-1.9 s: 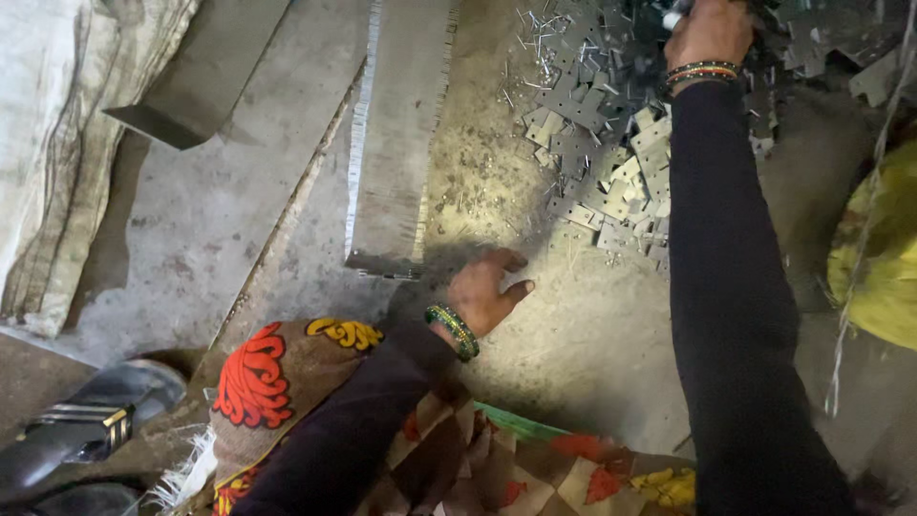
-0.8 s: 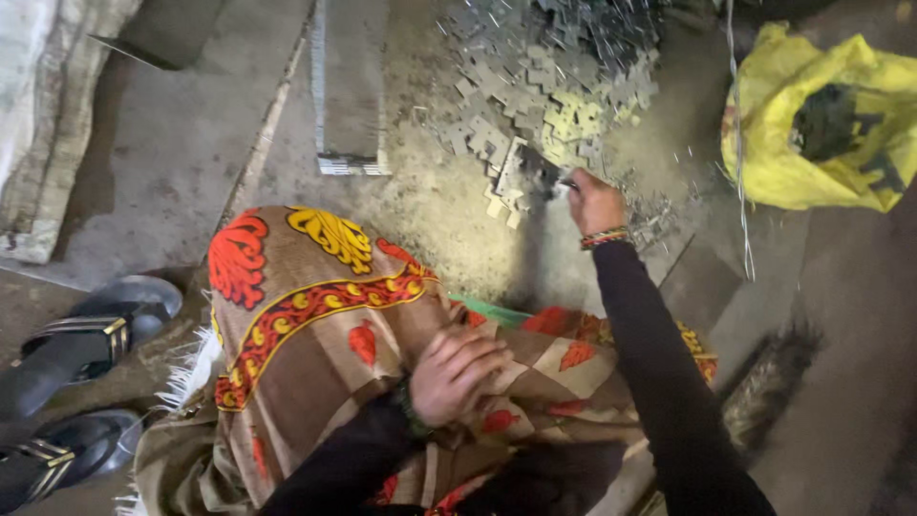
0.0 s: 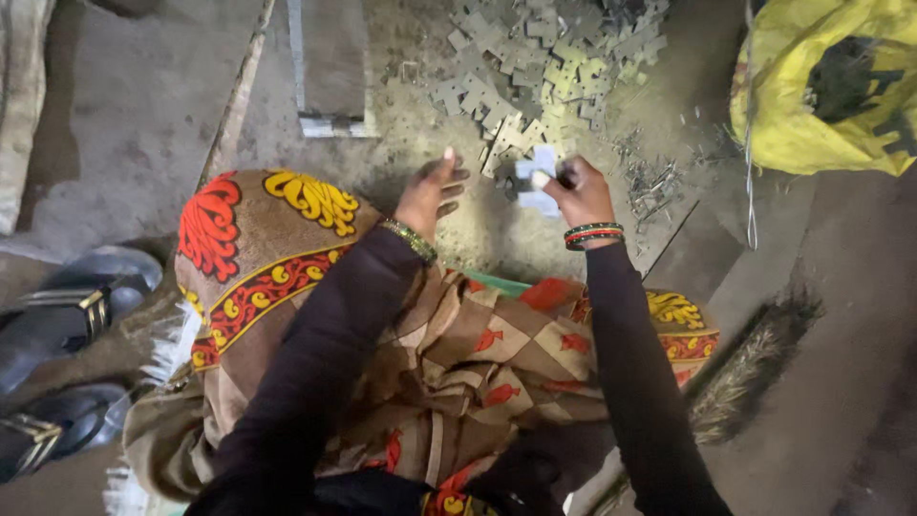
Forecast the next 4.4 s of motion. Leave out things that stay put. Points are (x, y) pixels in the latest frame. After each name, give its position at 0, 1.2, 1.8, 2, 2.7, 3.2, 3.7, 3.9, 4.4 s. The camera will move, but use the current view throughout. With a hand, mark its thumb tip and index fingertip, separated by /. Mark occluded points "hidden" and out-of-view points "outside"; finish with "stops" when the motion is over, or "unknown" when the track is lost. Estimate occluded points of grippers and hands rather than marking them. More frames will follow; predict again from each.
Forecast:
stack of metal hinge plates: hidden (436, 171) (441, 145) (458, 157) (450, 192) (450, 187) (447, 175) (452, 168) (463, 189)
left hand: (454, 144)/(466, 150) (418, 133)/(437, 133) (402, 110)/(460, 119) (426, 112)/(481, 132) (453, 137)/(464, 166) (447, 134)/(468, 160) (445, 135)/(460, 154) (435, 125)/(459, 137) (456, 128)/(486, 169)
right hand: (549, 179)/(561, 173) (548, 149)/(546, 130) (506, 131)/(518, 108) (538, 157)/(555, 135) (619, 163)/(620, 151) (522, 179)/(532, 156) (547, 166)/(556, 145) (526, 149)/(526, 129) (541, 139)/(540, 118)

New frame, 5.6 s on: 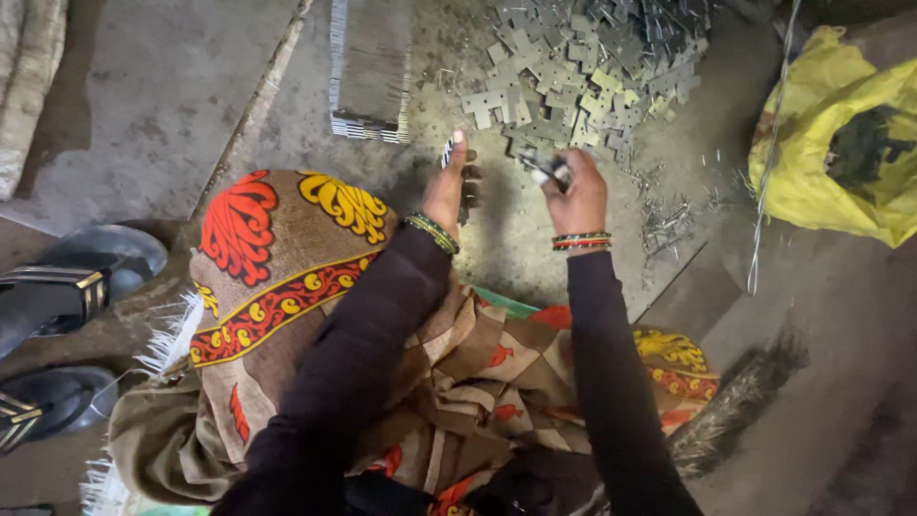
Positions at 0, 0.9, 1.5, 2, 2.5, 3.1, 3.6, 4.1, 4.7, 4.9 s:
stack of metal hinge plates: (461, 179) (442, 136) (459, 138) (442, 135) (466, 148) (473, 171) (477, 178) (472, 178) (481, 172) (486, 180)
left hand: (458, 137)/(478, 160) (421, 104)/(453, 109) (436, 96)/(477, 114) (439, 109)/(458, 114) (477, 134)/(480, 131) (476, 142)/(484, 149) (470, 132)/(491, 151) (467, 128)/(488, 146) (488, 136)/(503, 152) (496, 139)/(508, 164)
right hand: (551, 189)/(562, 165) (503, 101)/(527, 57) (509, 64)/(555, 26) (518, 118)/(524, 94) (580, 94)/(591, 79) (747, 193)/(750, 191) (578, 173)/(563, 162) (571, 166)/(562, 150) (563, 206)/(573, 193) (584, 165)/(583, 154)

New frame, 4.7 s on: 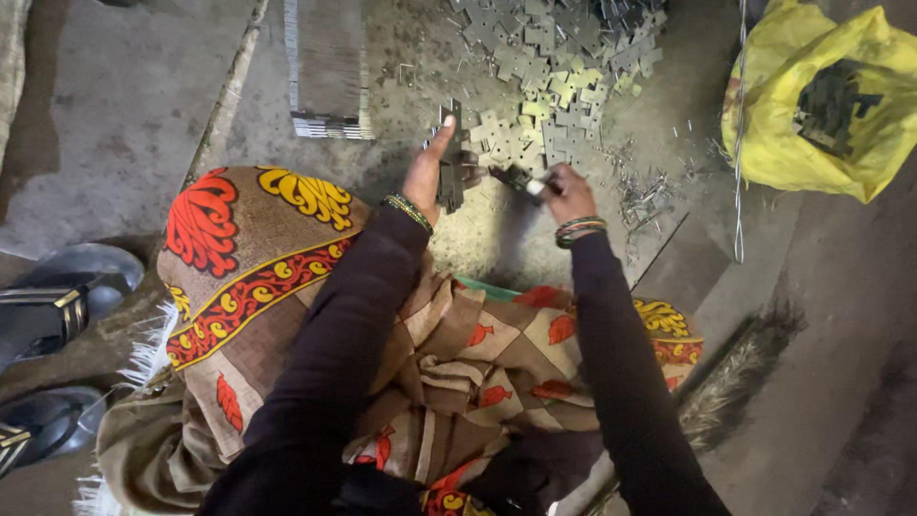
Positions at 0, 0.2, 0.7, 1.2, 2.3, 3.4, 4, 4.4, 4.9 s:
stack of metal hinge plates: (450, 161) (456, 168) (461, 170) (456, 161) (453, 163) (464, 167) (465, 168) (465, 157) (471, 162)
left hand: (450, 124)/(469, 139) (459, 127)/(476, 151) (455, 123)/(479, 139) (434, 118)/(472, 136) (439, 121)/(467, 131) (465, 130)/(478, 138) (459, 129)/(480, 147) (460, 132)/(481, 141) (445, 129)/(491, 142)
right hand: (540, 189)/(549, 174) (551, 142)/(549, 132) (513, 162)/(516, 135) (543, 192)/(563, 166) (535, 150)/(533, 148) (579, 183)/(588, 177) (544, 180)/(556, 165) (543, 210)/(548, 169) (552, 184)/(573, 162)

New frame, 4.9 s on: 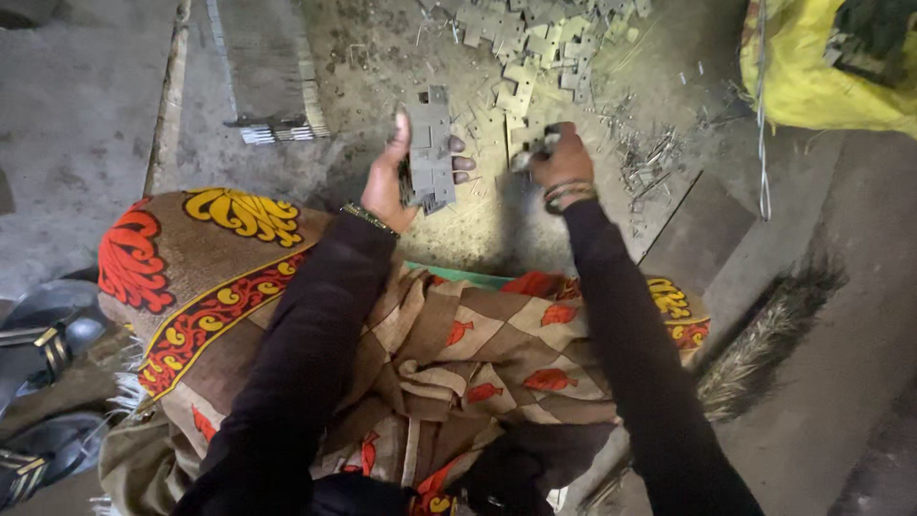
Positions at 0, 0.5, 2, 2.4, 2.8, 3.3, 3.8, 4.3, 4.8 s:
stack of metal hinge plates: (428, 152) (431, 156) (423, 150) (423, 138) (427, 146) (411, 135) (407, 123) (422, 130) (431, 140)
left hand: (391, 119)/(450, 125) (417, 126)/(450, 126) (412, 120)/(431, 124) (398, 109)/(434, 110) (434, 131)/(438, 126) (398, 103)/(420, 107) (378, 103)/(408, 95) (379, 109)/(434, 102) (418, 122)/(438, 114)
right hand: (535, 158)/(557, 131) (517, 168)/(551, 144) (509, 91)/(547, 67) (519, 125)/(507, 79) (528, 146)/(547, 142) (567, 79)/(593, 58) (491, 63)/(480, 9) (534, 149)/(533, 111) (538, 141)/(548, 123)

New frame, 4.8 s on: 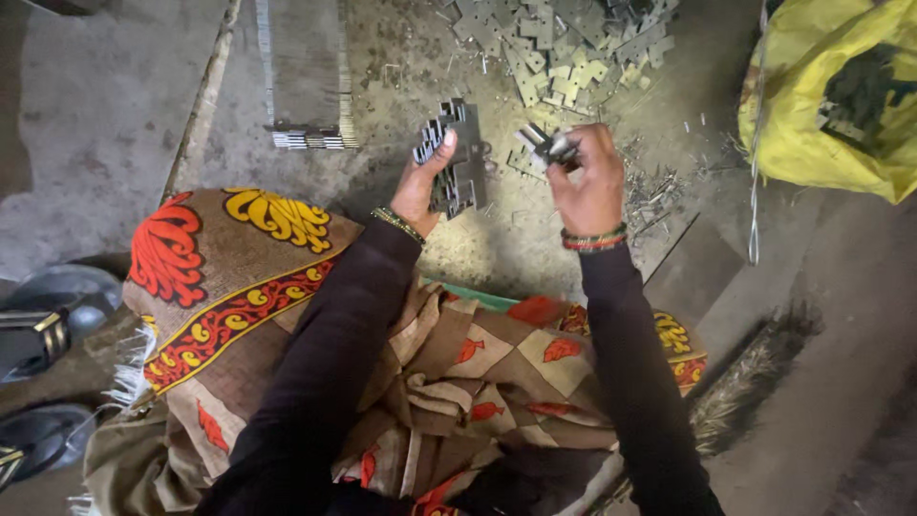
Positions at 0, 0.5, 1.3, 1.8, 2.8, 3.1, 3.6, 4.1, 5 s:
stack of metal hinge plates: (456, 159) (438, 148) (387, 168) (337, 156) (443, 183) (447, 178) (467, 190) (472, 195) (417, 29)
left hand: (446, 141)/(463, 135) (395, 129)/(445, 118) (357, 163)/(383, 143) (305, 150)/(328, 128) (452, 160)/(451, 154) (454, 163)/(453, 151) (454, 225)/(440, 154) (458, 232)/(455, 166) (419, 110)/(403, 40)
right hand: (555, 166)/(567, 150) (574, 170)/(582, 167) (443, 217)/(445, 203) (559, 167)/(566, 172) (521, 190)/(506, 174) (468, 189)/(478, 158) (477, 221)/(484, 170) (464, 222)/(504, 177) (411, 87)/outside

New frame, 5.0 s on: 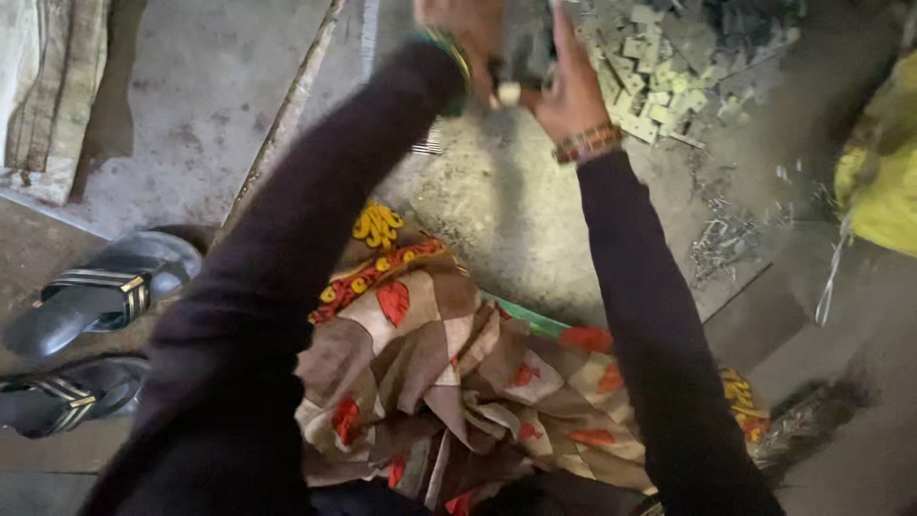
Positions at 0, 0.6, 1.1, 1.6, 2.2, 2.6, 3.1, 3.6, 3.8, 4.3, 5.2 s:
small stack of metal hinge plates: hidden hidden hidden hidden hidden hidden hidden hidden (455, 71) (472, 72) (480, 83)
left hand: (504, 121)/(504, 48) (416, 44)/(376, 6) (488, 32)/outside (552, 225)/(556, 195) (559, 222)/(553, 194) (558, 219)/(554, 192) (551, 215)/(550, 188) (539, 185)/(536, 155) (489, 58)/(485, 52) (460, 27)/(490, 40) (486, 50)/(495, 53)

